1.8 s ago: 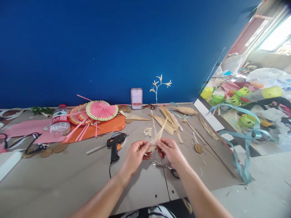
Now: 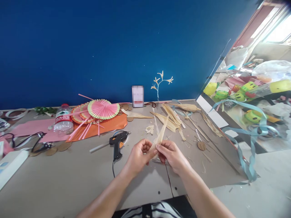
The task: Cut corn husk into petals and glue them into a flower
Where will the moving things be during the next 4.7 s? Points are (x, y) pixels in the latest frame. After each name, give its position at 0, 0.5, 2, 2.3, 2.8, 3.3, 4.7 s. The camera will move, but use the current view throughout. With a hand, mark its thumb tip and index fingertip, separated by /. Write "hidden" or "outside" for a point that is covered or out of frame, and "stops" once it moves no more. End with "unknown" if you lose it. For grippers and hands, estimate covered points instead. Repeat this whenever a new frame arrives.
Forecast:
tapered corn husk: (158, 142) (158, 139) (151, 139) (154, 138) (142, 141) (148, 142) (150, 143)
left hand: (159, 151)/(153, 150) (153, 144)/(153, 150) (151, 144)/(150, 150) (147, 142)/(148, 148) (147, 142)/(150, 144) (152, 146)/(150, 150) (151, 142)/(151, 149)
right hand: (155, 144)/(155, 153) (155, 143)/(156, 150) (154, 145)/(159, 152) (159, 142)/(161, 150) (153, 151)/(153, 149) (152, 144)/(154, 149) (153, 142)/(155, 147)

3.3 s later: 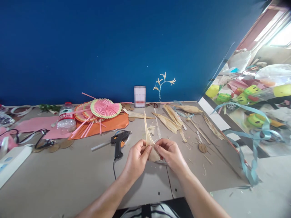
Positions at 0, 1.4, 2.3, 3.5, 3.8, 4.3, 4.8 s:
tapered corn husk: (150, 142) (152, 143) (152, 142) (148, 137) (148, 137) (142, 134) (141, 134)
black-handled scissors: (163, 163) (163, 163) (163, 163) (163, 163) (163, 163) (173, 165) (166, 163)
left hand: (153, 146)/(151, 150) (153, 143)/(152, 149) (155, 144)/(154, 147) (149, 141)/(148, 147) (150, 142)/(149, 147) (144, 137)/(143, 145) (143, 138)/(144, 141)
right hand: (154, 145)/(155, 149) (154, 143)/(156, 147) (155, 140)/(157, 145) (155, 143)/(156, 151) (152, 149)/(157, 156) (185, 171)/(180, 168) (170, 173)/(171, 171)

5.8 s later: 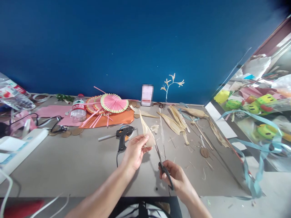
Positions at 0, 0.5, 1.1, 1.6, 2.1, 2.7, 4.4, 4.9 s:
right hand: (161, 175)/(161, 173) (162, 169)/(166, 169) (161, 171)/(167, 169) (161, 172)/(167, 171) (161, 172)/(168, 171) (162, 170)/(167, 171) (161, 170)/(167, 174) (161, 170)/(167, 175)

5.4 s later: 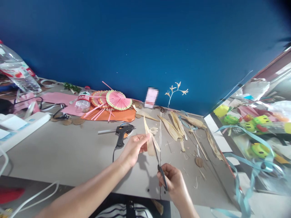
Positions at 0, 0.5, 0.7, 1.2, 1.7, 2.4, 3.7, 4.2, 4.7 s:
tapered corn husk: (150, 139) (148, 140) (148, 141) (147, 142) (153, 153) (197, 151) (192, 156) stops
black-handled scissors: (160, 167) (158, 166) (158, 166) (157, 164) (170, 159) (189, 162) (164, 140) (162, 131) (161, 132)
small corn husk piece: (157, 146) (157, 147) (156, 147) (155, 146) (157, 150) (158, 154) (154, 143) (153, 130) (151, 131)
left hand: (151, 136)/(152, 144) (152, 136)/(152, 141) (152, 136)/(152, 141) (150, 137)/(150, 140) (157, 149)/(155, 154) (155, 155)/(157, 156) (155, 138)/(153, 143) (154, 133)/(152, 135) (151, 133)/(149, 134)
right hand: (156, 172)/(161, 177) (155, 171)/(159, 176) (154, 171)/(159, 176) (153, 170)/(159, 176) (161, 164)/(166, 164) (185, 162)/(189, 160) (155, 146)/(161, 144) (153, 135)/(159, 134) (153, 138)/(158, 136)

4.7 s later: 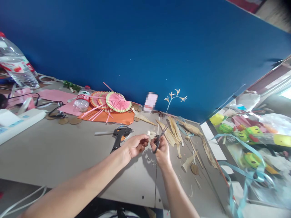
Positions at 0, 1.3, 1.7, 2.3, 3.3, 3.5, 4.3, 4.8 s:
black-handled scissors: (160, 137) (153, 155) (154, 155) (154, 155) (155, 158) stops
right hand: (151, 143)/(156, 141) (149, 160)/(156, 162) (149, 161)/(156, 163) (149, 160)/(156, 163) (150, 163)/(157, 166) stops

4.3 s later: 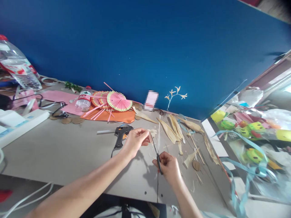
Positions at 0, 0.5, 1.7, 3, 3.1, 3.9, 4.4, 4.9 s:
black-handled scissors: (157, 155) (158, 154) (160, 156) (163, 161) (163, 160) (167, 162) (167, 160) (165, 155)
small corn husk piece: (150, 136) (151, 137) (151, 141) (145, 146) (145, 147) (148, 143) (149, 141) (151, 137)
left hand: (151, 131)/(150, 135) (152, 132)/(152, 136) (153, 134)/(152, 139) (150, 140)/(149, 141) (150, 141)/(149, 142) (149, 147)/(149, 146) (151, 142)/(150, 142) (154, 137)/(154, 138)
right hand: (152, 161)/(160, 164) (153, 160)/(160, 163) (154, 161)/(163, 164) (158, 168)/(166, 168) (160, 169)/(168, 169) (166, 171)/(176, 169) (165, 168)/(174, 168) (160, 161)/(169, 164)

